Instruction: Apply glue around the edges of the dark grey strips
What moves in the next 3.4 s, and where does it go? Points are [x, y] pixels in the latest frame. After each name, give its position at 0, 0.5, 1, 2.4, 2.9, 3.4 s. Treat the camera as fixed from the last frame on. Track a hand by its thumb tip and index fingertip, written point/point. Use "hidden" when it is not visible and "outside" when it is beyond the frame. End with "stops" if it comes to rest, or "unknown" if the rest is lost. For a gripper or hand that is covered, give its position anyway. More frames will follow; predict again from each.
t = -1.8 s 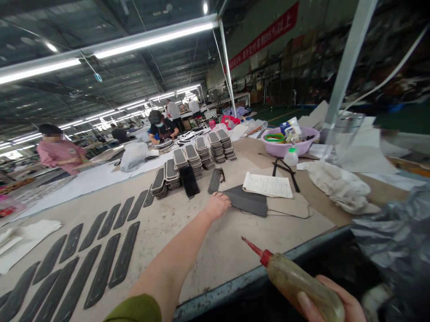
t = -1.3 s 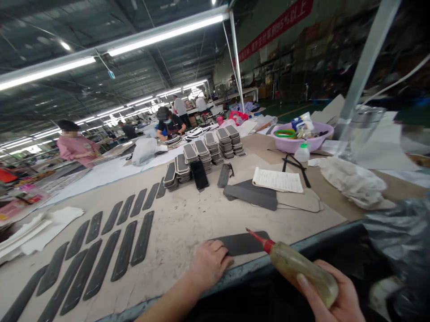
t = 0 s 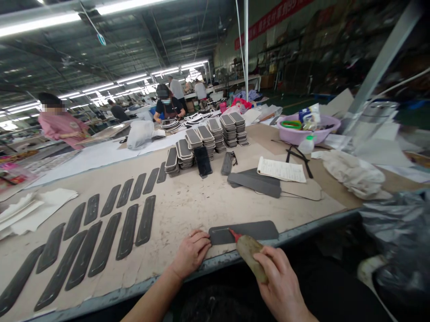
glue bottle with red nozzle: [251, 253] [291, 253] [245, 257] [259, 262] [288, 256] [299, 254]
right hand: [264, 266]/[254, 257] [300, 265]/[298, 256] [256, 268]/[252, 260] [277, 280]/[265, 266] [298, 273]/[290, 260] [306, 264]/[307, 255]

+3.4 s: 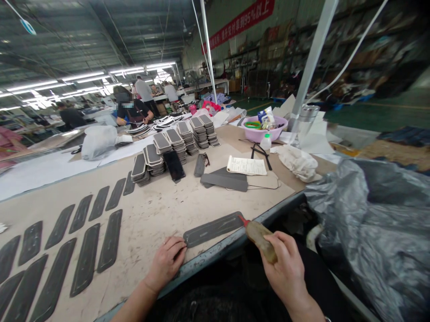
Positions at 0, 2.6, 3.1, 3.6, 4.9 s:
glue bottle with red nozzle: [259, 239] hidden hidden [266, 239] [216, 241]
dark grey strip: [213, 229] [134, 223] stops
dark grey strip: [225, 180] [225, 180] [231, 179] [222, 222] [208, 222]
left hand: [184, 248]/[188, 246] [193, 192]/[193, 189] [217, 182]/[215, 185] [210, 235]/[207, 234] [184, 247]/[189, 245]

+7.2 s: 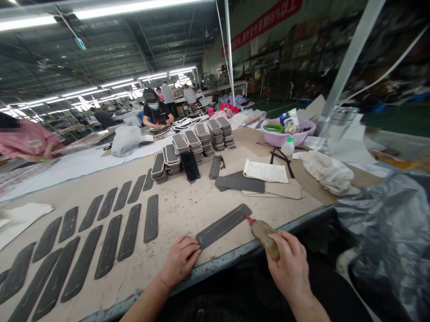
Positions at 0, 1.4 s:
glue bottle with red nozzle: [264, 236] [265, 226]
right hand: [270, 244]/[270, 237] [269, 231]/[271, 225]

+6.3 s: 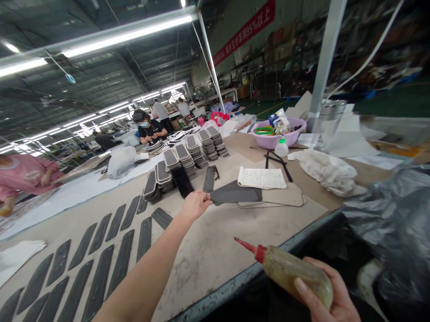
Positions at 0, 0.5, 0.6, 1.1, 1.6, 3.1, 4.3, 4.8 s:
glue bottle with red nozzle: [293, 273] [267, 279] [262, 278] [215, 283] [200, 278] [207, 280] [249, 256] [216, 275]
dark grey strip: [235, 194] [211, 235] [213, 233] [217, 238] [219, 242] stops
left hand: [210, 204]/[210, 203] [189, 268]/[192, 258] [187, 268]/[192, 261] [181, 274]/[187, 269] [181, 275]/[188, 272] stops
right hand: [300, 283]/[308, 264] [268, 289]/[279, 267] [262, 290]/[274, 267] [220, 291]/[222, 279] [212, 283]/[204, 278] [216, 289]/[216, 279] [255, 265]/[255, 257] [229, 283]/[220, 278]

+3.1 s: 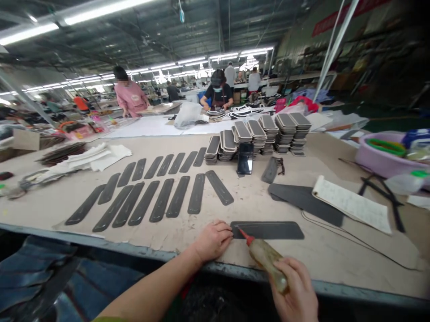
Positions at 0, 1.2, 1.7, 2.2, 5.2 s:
glue bottle with red nozzle: [266, 259] [323, 273] [276, 262] [306, 268] hidden
dark grey strip: [267, 230] [267, 229] [268, 231] [268, 231] [141, 239]
left hand: [233, 238]/[236, 239] [234, 237]/[237, 237] [234, 236]/[237, 237] [235, 236]/[238, 236] [109, 245]/[117, 246]
right hand: [276, 274]/[277, 266] [329, 286]/[335, 280] [290, 279]/[283, 269] [316, 282]/[314, 273] unknown

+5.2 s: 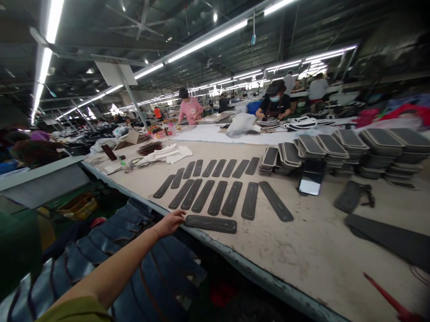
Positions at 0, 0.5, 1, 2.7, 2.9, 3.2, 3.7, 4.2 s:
glue bottle with red nozzle: hidden outside outside hidden hidden outside [375, 318] [362, 311]
dark grey strip: [391, 240] [391, 240] [391, 240] [424, 312] [401, 309] [393, 301] [388, 297] [387, 295]
left hand: [182, 220]/[186, 223] [185, 217]/[186, 219] [267, 215]/[265, 213] [347, 276]/[343, 274] [338, 289]/[335, 282] [301, 258]/[308, 259] [312, 268]/[316, 273] [312, 268]/[318, 274]

